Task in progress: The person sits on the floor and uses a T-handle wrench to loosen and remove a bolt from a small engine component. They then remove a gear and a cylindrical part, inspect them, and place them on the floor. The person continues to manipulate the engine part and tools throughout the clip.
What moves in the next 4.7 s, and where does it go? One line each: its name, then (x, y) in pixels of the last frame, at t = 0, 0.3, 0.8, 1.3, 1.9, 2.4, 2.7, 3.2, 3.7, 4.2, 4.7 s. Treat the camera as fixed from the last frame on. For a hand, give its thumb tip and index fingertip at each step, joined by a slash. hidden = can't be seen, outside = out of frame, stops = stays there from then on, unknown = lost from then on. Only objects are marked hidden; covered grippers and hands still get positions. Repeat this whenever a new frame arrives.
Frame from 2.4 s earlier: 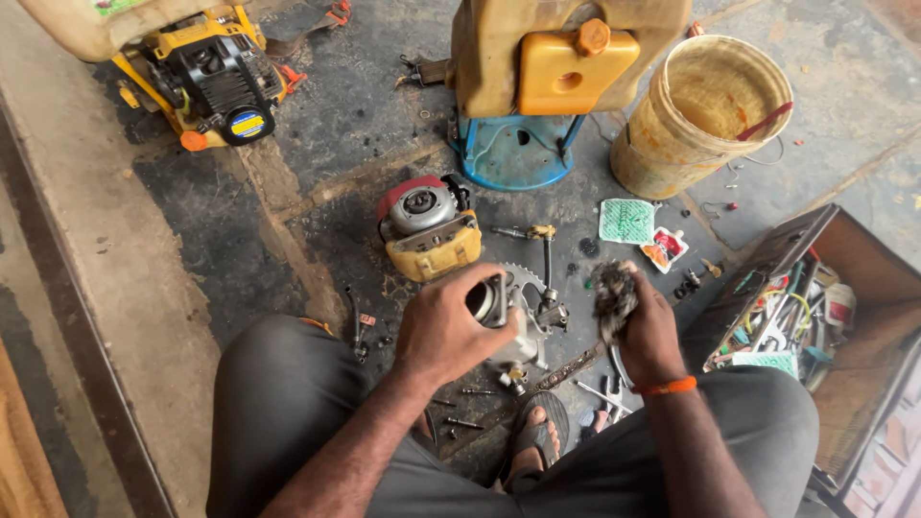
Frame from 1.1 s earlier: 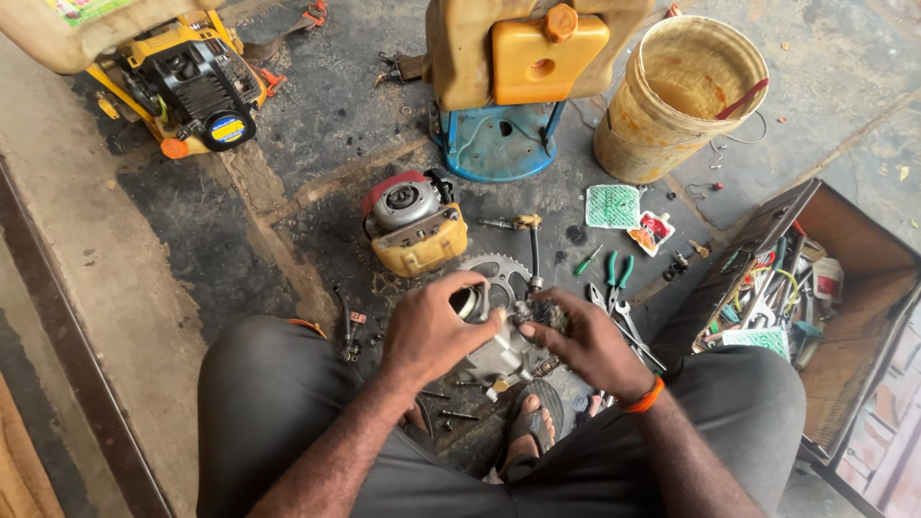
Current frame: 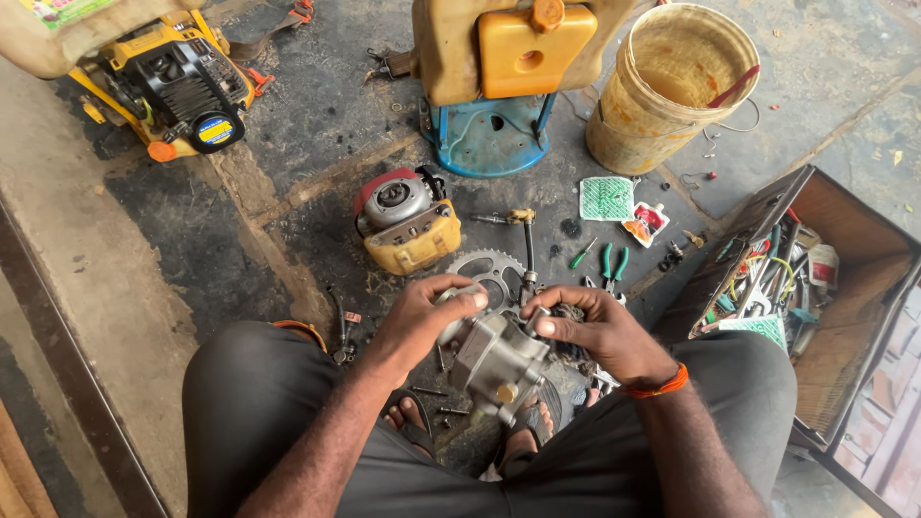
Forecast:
silver metal gearbox with shafts: (495, 360) (484, 316) (481, 295) (489, 291) (438, 261) (454, 269) (456, 273) (458, 265) (466, 264) (447, 253) (467, 262)
dirty crumpled rag: (564, 317) (544, 319) (550, 296) (547, 290) (545, 282) (504, 281) (514, 284) (515, 299) (519, 302) (585, 332) hidden
left hand: (480, 303)/(483, 293) (497, 321)/(475, 273) (501, 360)/(501, 282) (511, 349)/(512, 284) (386, 262)/(415, 271) (400, 265)/(431, 282) (401, 268)/(428, 283) (403, 261)/(429, 275) (413, 258)/(436, 270) (395, 250)/(415, 258) (408, 251)/(427, 253)
right hand: (538, 328)/(528, 318) (518, 317)/(514, 306) (519, 304)/(523, 285) (542, 282)/(534, 291) (580, 280)/(550, 253) (492, 300)/(518, 265) (502, 293)/(514, 282) (517, 297)/(526, 283) (530, 286)/(513, 300) (576, 344)/(586, 306) (521, 295)/(504, 309)

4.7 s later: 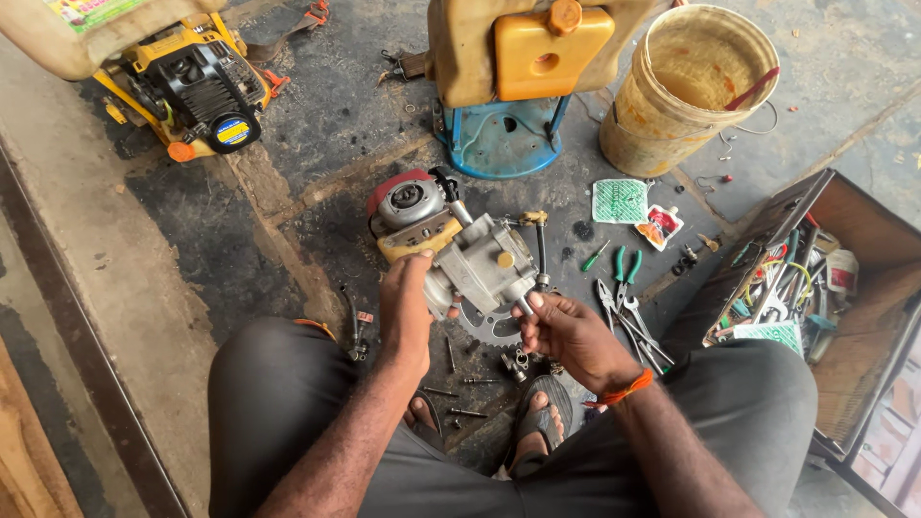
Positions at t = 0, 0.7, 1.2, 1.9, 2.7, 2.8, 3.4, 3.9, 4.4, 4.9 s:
silver metal gearbox with shafts: (482, 266) (472, 265) (472, 274) (466, 268) (484, 287) (479, 288) (500, 298) (553, 279) (507, 287) (494, 321)
left hand: (424, 255)/(441, 257) (417, 263)/(439, 269) (400, 250)/(448, 243) (420, 262)/(425, 241) (449, 265)/(450, 279) (443, 265)/(448, 280) (461, 275)/(463, 288) (468, 257)/(448, 256) (517, 325)/(466, 235) (516, 377)/(489, 266)
right hand: (535, 300)/(518, 313) (536, 300)/(534, 293) (528, 338)/(503, 349) (525, 329)/(502, 343) (511, 321)/(525, 311) (508, 320)/(519, 313) (565, 280)/(527, 285) (549, 295)/(594, 252) (501, 327)/(530, 261) (501, 353)/(505, 277)

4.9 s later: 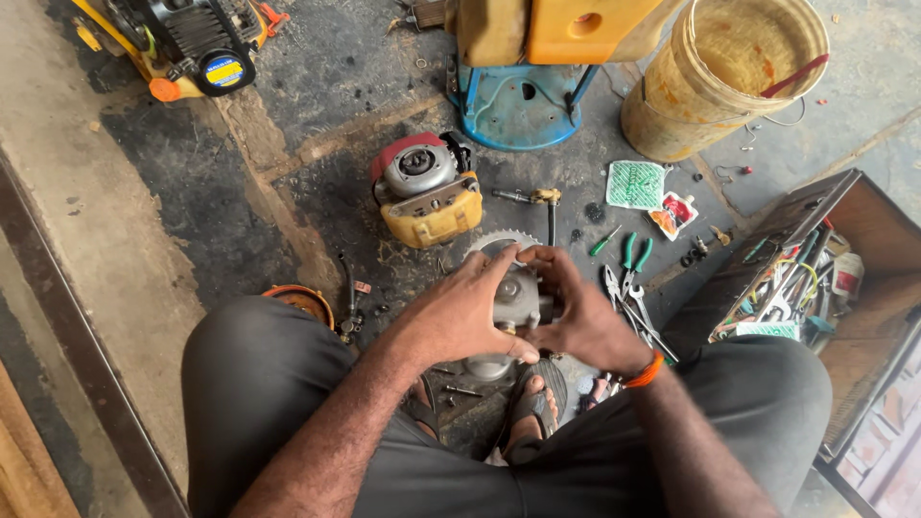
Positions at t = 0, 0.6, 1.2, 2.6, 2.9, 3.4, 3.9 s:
silver metal gearbox with shafts: (509, 307) (513, 303) (452, 249) (475, 248) (493, 245) (534, 249) (542, 251)
small dark metal pump fitting: hidden hidden (554, 284) (518, 344) stops
left hand: (530, 368)/(507, 246) (526, 339)/(498, 263) (471, 256)/(416, 214) (500, 267)/(443, 209) (513, 265)/(467, 212) (543, 281)/(511, 221) (538, 292)/(533, 218)
right hand: (515, 342)/(524, 260) (577, 314)/(557, 233) (547, 296)/(570, 293) (520, 350)/(534, 341) (570, 310)/(587, 289) (580, 264)/(580, 265) (578, 264)/(581, 263)

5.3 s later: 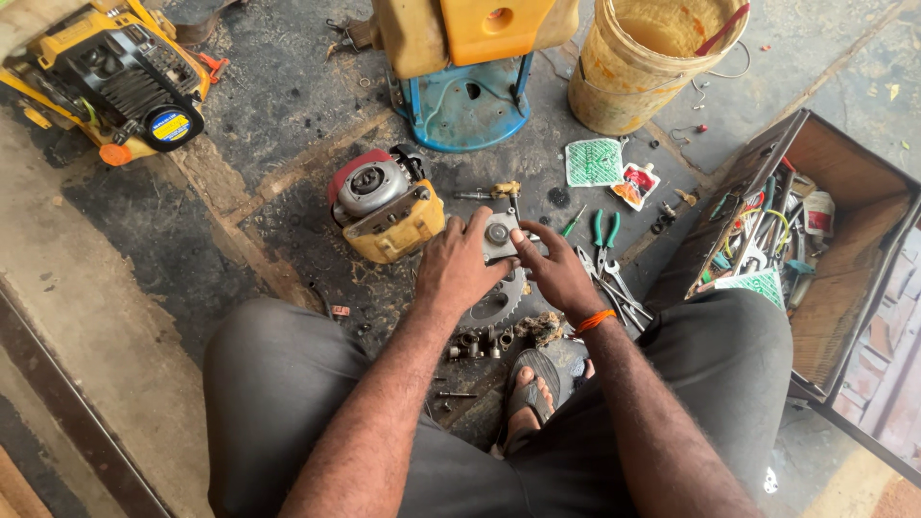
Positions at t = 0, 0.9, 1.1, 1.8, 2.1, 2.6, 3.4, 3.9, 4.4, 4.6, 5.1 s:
silver metal gearbox with shafts: (495, 239) (497, 254) (504, 253) (489, 249) (504, 254) (504, 251) (508, 250) (510, 244) (512, 244) (511, 244) (518, 257)
T-handle wrench: hidden hidden hidden hidden hidden (813, 315) (743, 191) (722, 155) (722, 181) (711, 176) (672, 207)
left hand: (510, 269)/(483, 211) (517, 274)/(485, 224) (527, 278)/(490, 220) (470, 288)/(492, 223) (509, 288)/(499, 218) (525, 274)/(496, 215) (536, 277)/(505, 213) (538, 271)/(501, 220) (538, 272)/(507, 218) (538, 272)/(506, 221) (537, 277)/(521, 238)
right hand: (518, 235)/(519, 227) (725, 267)/(726, 240) (719, 336)/(695, 309) (608, 402)/(610, 407) (583, 372)/(590, 382) (793, 302)/(777, 316) (867, 119)/(784, 204) (811, 74)/(770, 85) (801, 107)/(781, 113) (791, 99)/(769, 99) (665, 154)/(675, 129)

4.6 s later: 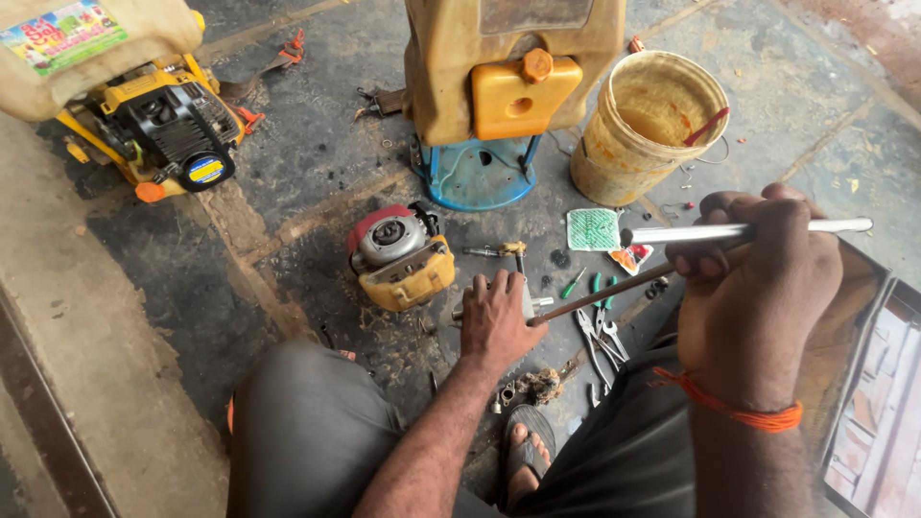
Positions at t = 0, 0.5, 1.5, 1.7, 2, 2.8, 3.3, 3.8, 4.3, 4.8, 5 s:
silver metal gearbox with shafts: (518, 302) (524, 315) (519, 311) (519, 310) (521, 310) (520, 313) (527, 323) (502, 322) (481, 324) (485, 318) (484, 317)
T-handle wrench: (705, 259) (678, 284) (753, 250) (730, 238) (704, 220) (639, 223) (723, 248) (695, 225) (701, 269) (663, 249) (652, 242)
left hand: (542, 330)/(514, 280) (541, 334)/(527, 297) (534, 336)/(520, 284) (534, 336)/(519, 284) (535, 332)/(519, 282) (537, 337)/(521, 286) (538, 349)/(535, 297) (496, 356)/(523, 326) (522, 340)/(482, 269) (516, 337)/(479, 284) (516, 330)/(478, 286)
right hand: (767, 206)/(749, 203) (672, 243)/(679, 223) (895, 170)/(787, 245) (846, 156)/(752, 220) (820, 137)/(730, 197) (725, 142)/(714, 122) (704, 211)/(655, 188) (854, 204)/(723, 187) (856, 178)/(760, 274) (786, 167)/(717, 249) (756, 168)/(699, 235)

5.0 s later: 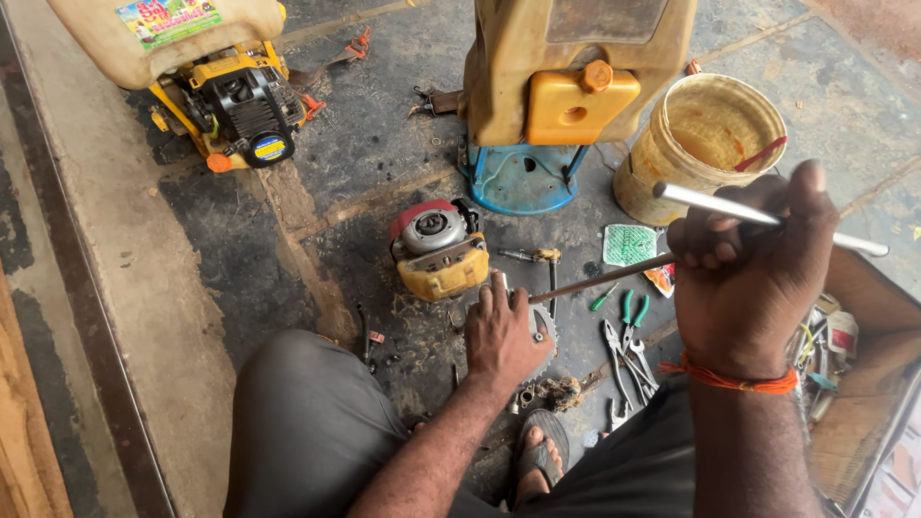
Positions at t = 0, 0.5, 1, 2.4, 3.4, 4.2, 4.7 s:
T-handle wrench: (702, 253) (668, 219) (662, 217) (740, 237) (619, 204) (614, 182) (605, 220)
left hand: (546, 334)/(513, 286) (536, 328)/(513, 287) (545, 338)/(518, 291) (536, 323)/(483, 271) (522, 323)/(492, 275) (529, 327)/(500, 276) (541, 348)/(515, 293)
right hand: (820, 189)/(752, 251) (731, 146)/(743, 129) (722, 137)/(687, 152) (860, 170)/(756, 237) (671, 118)/(640, 138) (604, 125)/(587, 122) (570, 162)/(560, 120)

